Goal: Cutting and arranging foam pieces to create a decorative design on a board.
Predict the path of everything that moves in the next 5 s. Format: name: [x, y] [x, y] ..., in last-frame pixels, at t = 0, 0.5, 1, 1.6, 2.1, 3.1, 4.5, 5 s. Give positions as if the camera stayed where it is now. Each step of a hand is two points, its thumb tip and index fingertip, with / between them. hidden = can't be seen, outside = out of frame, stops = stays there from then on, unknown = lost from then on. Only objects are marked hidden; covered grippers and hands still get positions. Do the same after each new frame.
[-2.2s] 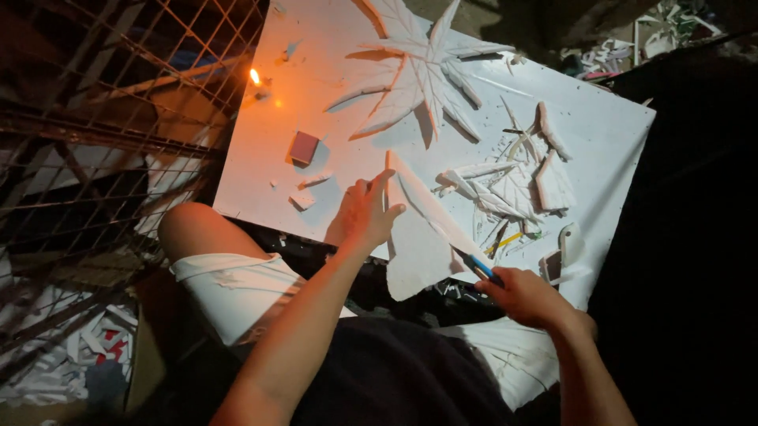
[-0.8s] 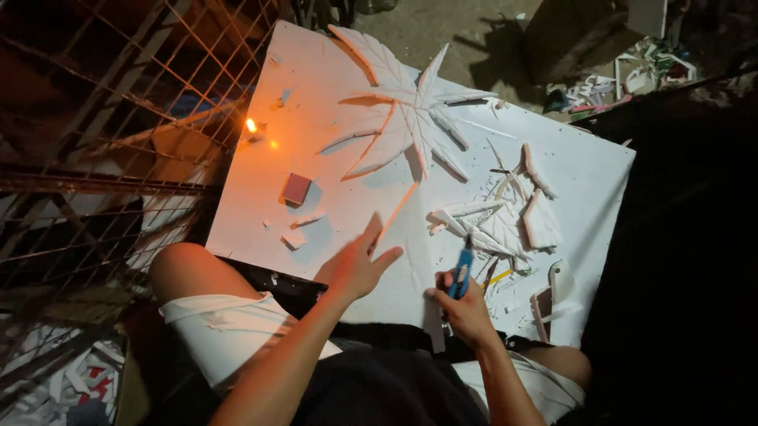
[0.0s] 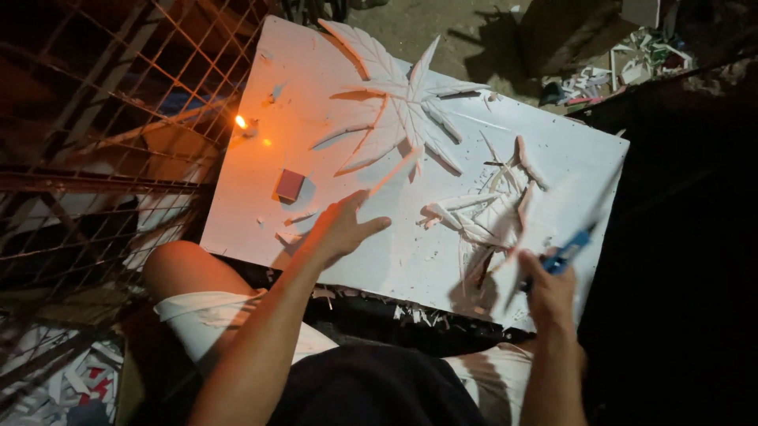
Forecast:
blue utility knife: [568, 251] [518, 234] [518, 190] [382, 253] [363, 253] [381, 275] [501, 141] [471, 103]
triangular white foam piece: [385, 225] [389, 238] [394, 203] [372, 229] [363, 232] [363, 230] [472, 138] [448, 110]
long white foam strip: [525, 254] [545, 238] stops
rounded white foam slab: hidden hidden hidden hidden hidden [319, 236] [461, 261] [461, 261]
left hand: [388, 220]/[364, 196] [398, 241]/[387, 209] [362, 204]/[318, 163] [350, 240]/[319, 230] [342, 235]/[291, 233] [343, 235]/[298, 228] [402, 243]/[390, 222] [395, 240]/[387, 223]
right hand: [528, 251]/[548, 259] [479, 232]/[495, 234] [477, 179]/[495, 194] [379, 268]/[385, 260] [366, 270]/[373, 264] [385, 294]/[394, 295] [483, 166]/[502, 160] [473, 132]/[480, 119]

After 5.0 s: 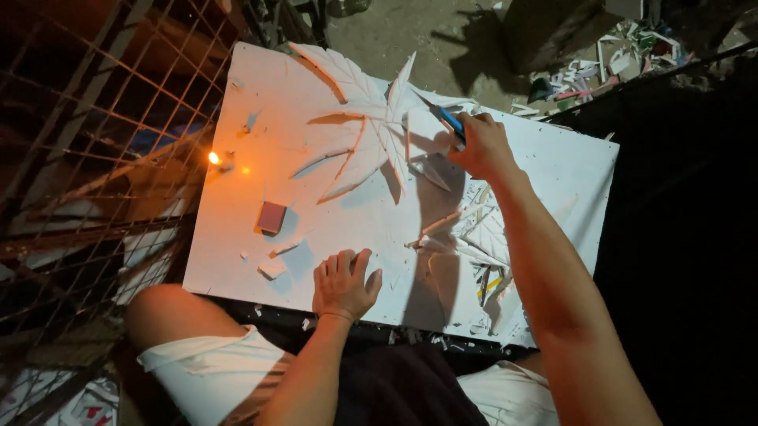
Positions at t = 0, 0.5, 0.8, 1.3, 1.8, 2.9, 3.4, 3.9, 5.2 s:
blue utility knife: [449, 120] [514, 138] [492, 155] [484, 131] [486, 131] [484, 126] [483, 128] [483, 130] [448, 234]
triangular white foam piece: [426, 128] [439, 134] [434, 133] [428, 134] [424, 132] [419, 129] [418, 127] [418, 128] [362, 239]
left hand: [379, 268]/[369, 251] [378, 269]/[367, 251] [375, 268]/[365, 248] [375, 270]/[366, 251] [376, 271]/[367, 251] [377, 271]/[367, 251] [377, 271]/[367, 250] [377, 271]/[368, 252] [347, 260]/[337, 244]
right hand: [453, 149]/[460, 136] [491, 162]/[499, 155] [462, 170]/[471, 173] [450, 138]/[460, 149] [450, 133]/[463, 142] [450, 128]/[462, 138] [449, 129]/[461, 139] [449, 132]/[460, 141] [431, 248]/[428, 244]

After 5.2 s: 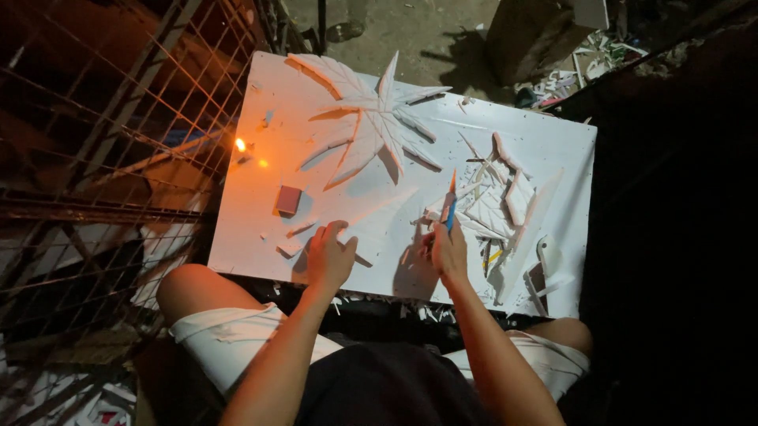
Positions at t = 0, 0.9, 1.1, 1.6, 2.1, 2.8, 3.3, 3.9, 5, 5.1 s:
blue utility knife: [449, 209] [399, 242] [400, 240] [392, 236] [389, 227] [391, 240] [397, 256] [446, 283] [430, 241] [428, 237]
triangular white foam piece: [370, 222] [381, 234] [382, 233] [378, 225] [377, 223] [378, 226] [376, 228] [376, 232] [376, 222] [383, 222]
left hand: [356, 243]/[346, 229] [377, 252]/[375, 229] [378, 253]/[374, 229] [377, 246]/[374, 225] [374, 250]/[375, 224] [375, 250]/[371, 225] [376, 251]/[370, 225] [376, 250]/[361, 224] [367, 246]/[361, 207] [377, 245]/[370, 207]
right hand: [434, 223]/[431, 222] [394, 259]/[401, 229] [395, 257]/[404, 229] [390, 256]/[396, 225] [386, 248]/[394, 218] [391, 256]/[392, 232] [404, 278]/[402, 254] [449, 301]/[444, 286] [431, 265]/[440, 236] [424, 249]/[429, 220]

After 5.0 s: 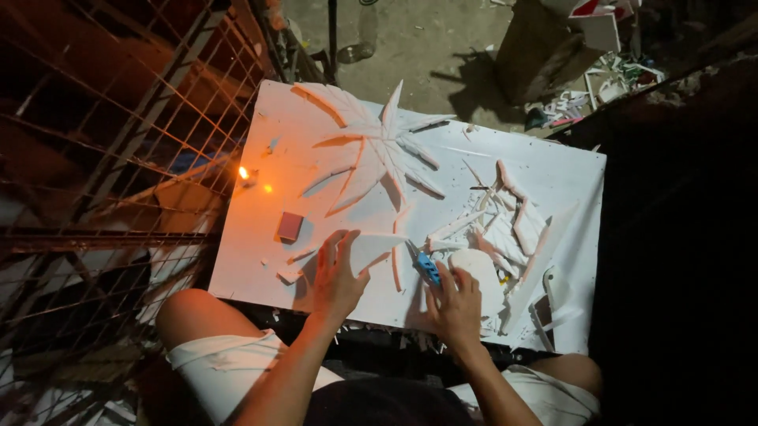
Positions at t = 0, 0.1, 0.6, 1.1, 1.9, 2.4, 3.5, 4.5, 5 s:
blue utility knife: [428, 266] [426, 263] [439, 281] stops
triangular white foam piece: [372, 247] [380, 248] [423, 204] [420, 152] stops
left hand: [363, 271]/[357, 232] [374, 270]/[366, 233] [387, 259]/[368, 229] [377, 276]/[366, 246] stops
right hand: [428, 292]/[437, 262] [421, 276]/[426, 247] [451, 208]/[450, 196] [456, 158]/[450, 141] [445, 152]/[446, 129] stops

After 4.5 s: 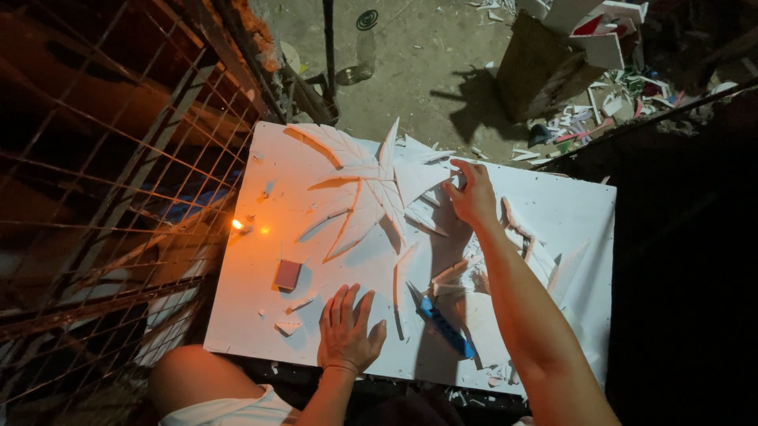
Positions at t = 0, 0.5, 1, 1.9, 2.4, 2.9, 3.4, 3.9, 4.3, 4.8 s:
blue utility knife: [444, 325] [444, 325] [444, 325] [444, 325] [444, 325] [444, 325] [444, 325] [426, 313] [397, 320] [405, 323]
triangular white foam piece: [416, 180] [418, 180] [418, 180] [418, 181] [418, 183] [427, 190] [365, 292] [364, 315] [355, 316] [351, 303]
left hand: [381, 322]/[369, 290] [382, 321]/[371, 290] [383, 321]/[370, 289] [384, 321]/[372, 290] [384, 323]/[372, 291] [383, 323]/[371, 293] [364, 309]/[348, 290] [361, 312]/[346, 310] [356, 325]/[337, 299] [349, 328]/[354, 304]
right hand: [447, 187]/[451, 165] [450, 188]/[452, 164] [453, 188]/[450, 163] [454, 191]/[448, 166] [452, 188]/[446, 171] [460, 201]/[458, 181] [389, 323]/[396, 305] [430, 331]/[434, 306] [396, 336]/[398, 309] [405, 334]/[400, 310]

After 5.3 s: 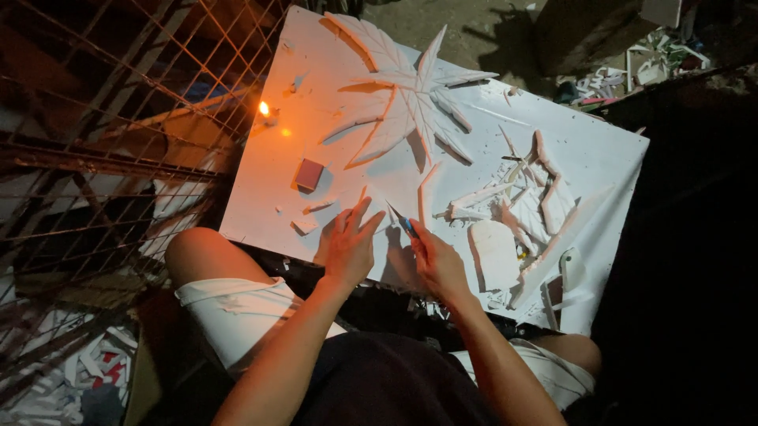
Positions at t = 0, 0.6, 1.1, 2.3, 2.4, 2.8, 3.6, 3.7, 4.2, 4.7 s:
blue utility knife: [406, 225] [405, 224] [401, 222] [429, 226] [419, 224] [401, 217] [398, 213] [396, 213] [401, 226] [432, 257]
left hand: [369, 230]/[382, 214] [368, 234]/[381, 217] [363, 238]/[380, 219] [361, 231]/[385, 220] [360, 232]/[383, 222] [354, 237]/[379, 227] [357, 236]/[378, 227] [361, 235]/[379, 227] [365, 231]/[381, 224] [357, 229]/[378, 217]
right hand: [414, 242]/[410, 220] [416, 239]/[410, 221] [414, 246]/[406, 219] [434, 247]/[435, 224] [421, 241]/[422, 217] [407, 236]/[406, 210] [407, 236]/[403, 208] [405, 236]/[402, 210] [408, 247]/[407, 221] [433, 274]/[434, 248]

